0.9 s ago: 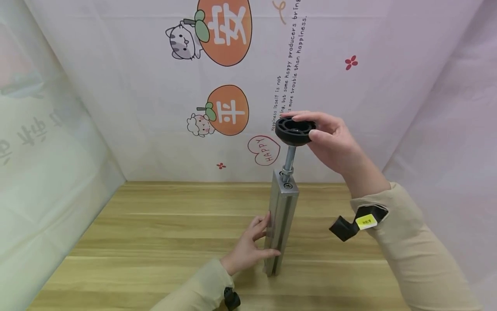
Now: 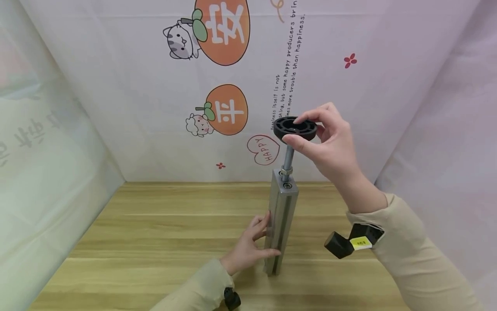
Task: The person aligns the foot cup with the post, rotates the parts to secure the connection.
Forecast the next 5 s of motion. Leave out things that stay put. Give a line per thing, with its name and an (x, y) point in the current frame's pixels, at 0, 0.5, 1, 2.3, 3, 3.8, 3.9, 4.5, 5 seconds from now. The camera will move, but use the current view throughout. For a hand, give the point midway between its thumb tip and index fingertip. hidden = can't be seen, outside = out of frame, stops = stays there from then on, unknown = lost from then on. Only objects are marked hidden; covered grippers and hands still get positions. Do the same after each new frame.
right hand: (295, 132) (294, 130) (301, 114) (306, 119) (290, 128) (283, 129) (282, 129) (289, 127) (288, 130)

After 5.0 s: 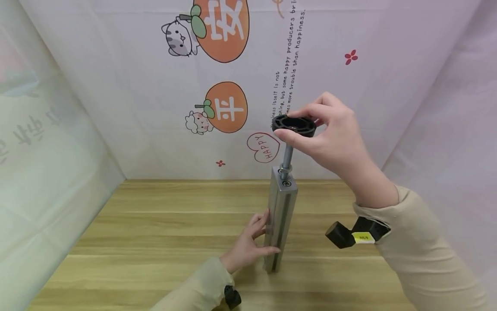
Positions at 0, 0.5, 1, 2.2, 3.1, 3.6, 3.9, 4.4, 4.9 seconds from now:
right hand: (288, 128) (303, 115) (306, 109) (300, 122) (286, 129) (283, 126) (282, 125) (301, 121) (301, 113)

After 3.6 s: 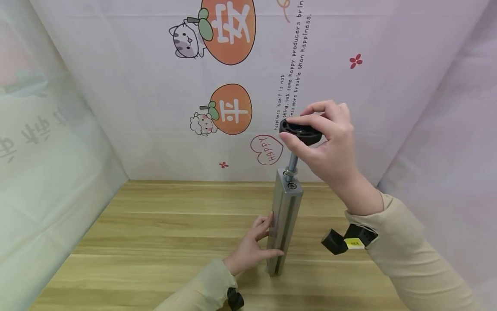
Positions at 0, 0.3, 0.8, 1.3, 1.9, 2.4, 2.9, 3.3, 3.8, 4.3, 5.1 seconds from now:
right hand: (290, 127) (290, 127) (308, 123) (309, 115) (315, 121) (310, 124) (303, 129) (294, 132) (295, 134) (289, 134) (307, 113)

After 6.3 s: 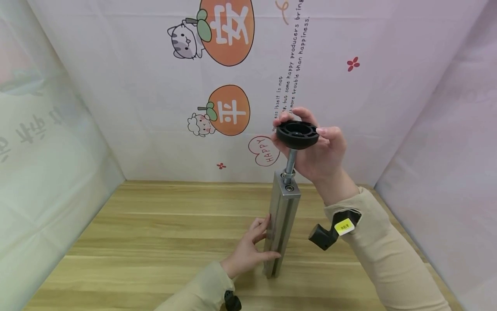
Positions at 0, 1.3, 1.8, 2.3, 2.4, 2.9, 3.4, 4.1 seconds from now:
right hand: (312, 124) (292, 133) (287, 131) (291, 130) (295, 131) (309, 123) (310, 116) (309, 126)

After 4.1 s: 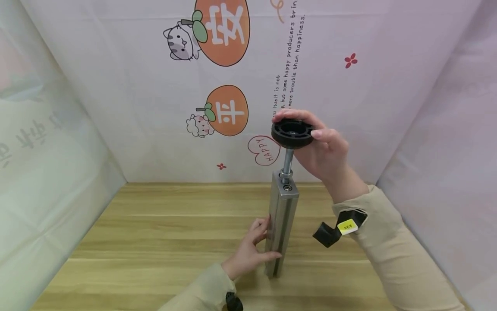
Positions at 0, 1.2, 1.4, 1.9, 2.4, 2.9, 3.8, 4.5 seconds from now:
right hand: (303, 125) (283, 133) (282, 131) (283, 131) (295, 120) (306, 116) (301, 125) (279, 137)

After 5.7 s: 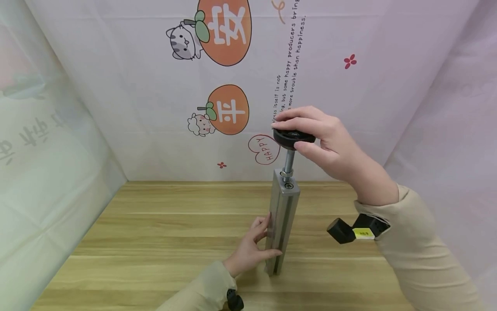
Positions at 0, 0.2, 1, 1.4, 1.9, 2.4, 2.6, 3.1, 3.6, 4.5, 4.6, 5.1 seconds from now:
right hand: (290, 134) (288, 137) (288, 130) (296, 124) (302, 122) (303, 122) (305, 123) (305, 126) (300, 128) (289, 130) (289, 131) (306, 124)

